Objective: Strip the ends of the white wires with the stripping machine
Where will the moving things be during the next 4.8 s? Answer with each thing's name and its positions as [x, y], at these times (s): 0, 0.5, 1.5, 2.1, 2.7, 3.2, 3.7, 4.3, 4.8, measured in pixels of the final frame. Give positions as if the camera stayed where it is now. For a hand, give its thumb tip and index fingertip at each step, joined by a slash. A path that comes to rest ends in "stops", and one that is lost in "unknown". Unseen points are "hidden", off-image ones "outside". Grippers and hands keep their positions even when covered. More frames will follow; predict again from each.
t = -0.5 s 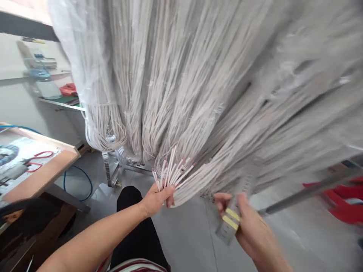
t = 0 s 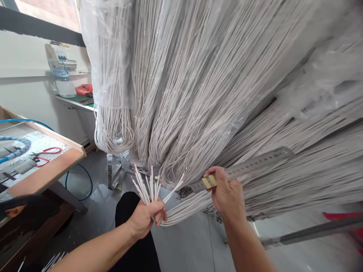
steel ruler with yellow tape: [241, 169] [246, 171] [245, 173] [242, 174] [215, 153] [199, 155] [200, 156] [200, 154] [195, 148]
left hand: [164, 201]/[163, 211] [166, 204]/[164, 213] [169, 205]/[166, 215] [168, 206]/[164, 216] [170, 210]/[168, 218] [171, 212]/[171, 221] [170, 213]/[171, 221] stops
right hand: [219, 167]/[210, 176] [221, 168]/[211, 176] [222, 171]/[213, 180] [219, 171]/[210, 179] [189, 159]/[185, 171] [185, 157]/[180, 170] [185, 159]/[181, 171] [185, 156]/[182, 169] [181, 149]/[179, 162]

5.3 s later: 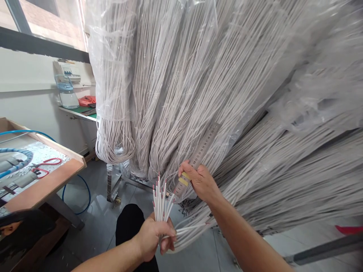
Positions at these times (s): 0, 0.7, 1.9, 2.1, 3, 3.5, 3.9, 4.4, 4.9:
steel ruler with yellow tape: [197, 161] [198, 160] [194, 144] [195, 145] [194, 143] [195, 145] [210, 139] [189, 142] [187, 144]
left hand: [169, 231]/[173, 239] [171, 228]/[173, 237] [174, 233]/[175, 243] [173, 234]/[175, 243] [173, 238]/[176, 248] [173, 239]/[177, 247] [176, 236]/[177, 247] stops
right hand: [184, 163]/[181, 176] [185, 163]/[182, 176] [179, 154]/[178, 167] [180, 154]/[179, 168] [180, 150]/[178, 163] [182, 149]/[180, 161] [188, 145]/[185, 159] [174, 149]/[176, 164] [172, 153]/[173, 167]

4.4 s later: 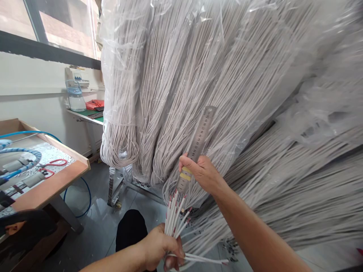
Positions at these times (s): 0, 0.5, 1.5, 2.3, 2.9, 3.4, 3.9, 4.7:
steel ruler with yellow tape: [196, 150] [194, 152] [205, 151] [192, 155] [194, 156] [199, 153] [192, 159] [192, 161]
right hand: [181, 156]/[182, 171] [178, 160]/[179, 174] [187, 156]/[187, 170] [177, 163]/[178, 177] [178, 164]/[180, 177] [182, 162]/[183, 174] [177, 164]/[178, 178] [178, 165]/[180, 179]

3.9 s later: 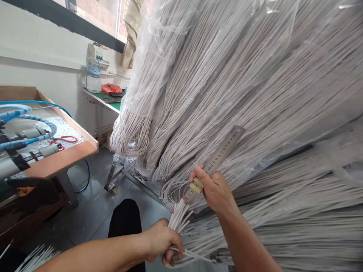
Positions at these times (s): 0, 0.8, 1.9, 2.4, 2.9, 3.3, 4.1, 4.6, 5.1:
steel ruler with yellow tape: [214, 165] [214, 166] [225, 175] [209, 175] [205, 179] [206, 180] [216, 178] [212, 173] [214, 174]
left hand: [181, 245]/[180, 255] [181, 245]/[180, 254] [179, 243]/[179, 246] [181, 246]/[182, 252] [182, 247]/[182, 254] [183, 249]/[183, 255] [182, 249]/[180, 254] [181, 246]/[181, 255] [183, 246]/[183, 258]
right hand: [196, 167]/[193, 180] [197, 167]/[194, 181] [195, 182]/[191, 194] [187, 180]/[185, 194] [189, 182]/[188, 195] [190, 183]/[188, 196] [198, 178]/[194, 192] [195, 176]/[193, 188] [195, 177]/[192, 190]

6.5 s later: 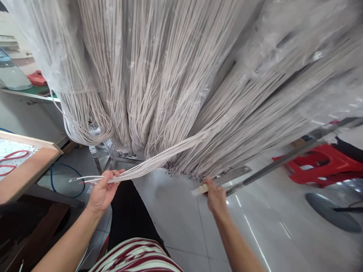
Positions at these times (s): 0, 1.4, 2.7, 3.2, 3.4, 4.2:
steel ruler with yellow tape: [222, 180] [146, 192] [82, 197] [58, 181] [63, 176] [55, 180]
thick bunch of white wires: [27, 260] [27, 260] outside outside outside outside
left hand: [113, 172]/[113, 178] outside [44, 271]/[47, 266] outside outside/[34, 270] outside/[33, 267]
right hand: [205, 183]/[199, 194] [141, 201]/[140, 204] [75, 201]/[75, 213] [42, 198]/[45, 203] [43, 201]/[47, 201] [40, 193]/[46, 197]

